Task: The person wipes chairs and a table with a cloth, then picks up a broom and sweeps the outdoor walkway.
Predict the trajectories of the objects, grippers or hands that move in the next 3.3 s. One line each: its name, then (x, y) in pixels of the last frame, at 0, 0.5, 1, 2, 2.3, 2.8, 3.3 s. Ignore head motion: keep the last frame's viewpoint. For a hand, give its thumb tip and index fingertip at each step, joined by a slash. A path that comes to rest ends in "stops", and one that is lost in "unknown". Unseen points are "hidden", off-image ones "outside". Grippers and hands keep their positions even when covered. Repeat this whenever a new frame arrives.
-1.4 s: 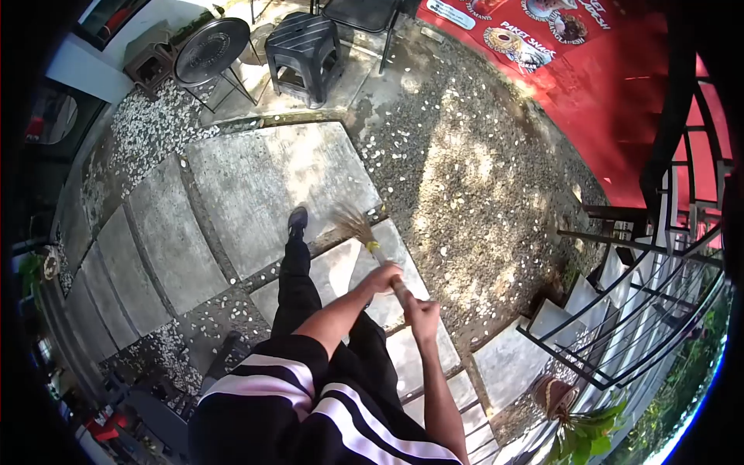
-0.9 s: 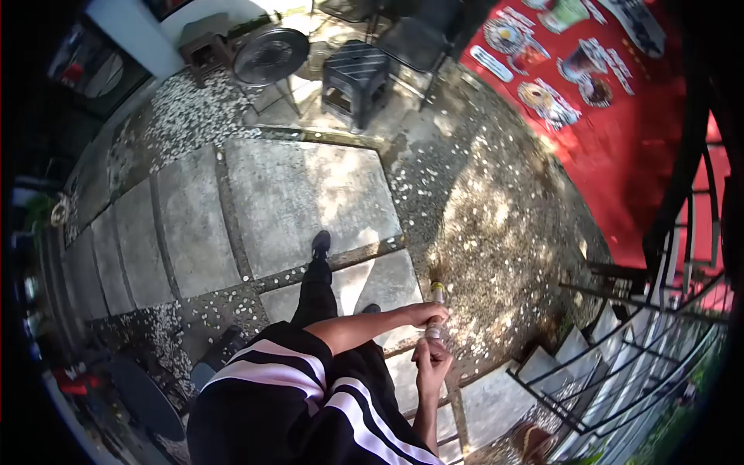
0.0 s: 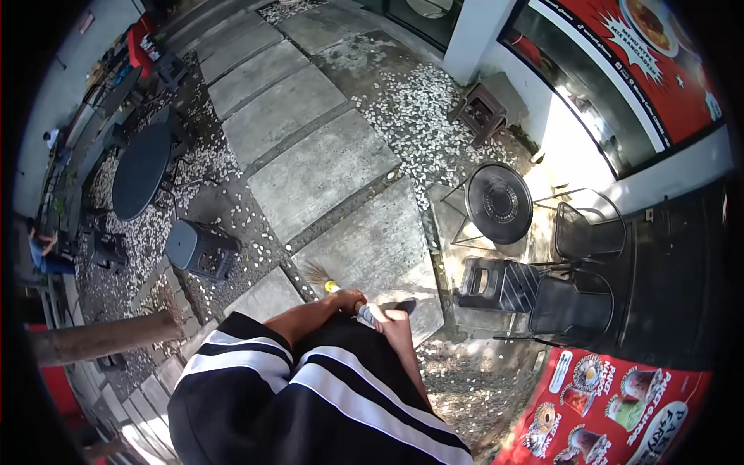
stick broom with yellow collar: (342, 295) (375, 238) (387, 165) (419, 102) (428, 71) (381, 99) (402, 72)
left hand: (359, 313)/(363, 309) (403, 252)/(398, 248) (406, 190)/(403, 187) (440, 124)/(436, 121) (448, 96)/(444, 93) (405, 119)/(400, 116) (423, 96)/(422, 90)
right hand: (379, 305)/(383, 328) (449, 224)/(459, 251) (404, 156)/(414, 164) (427, 91)/(437, 95) (442, 84)/(455, 88) (414, 86)/(425, 90) (381, 76)/(392, 76)

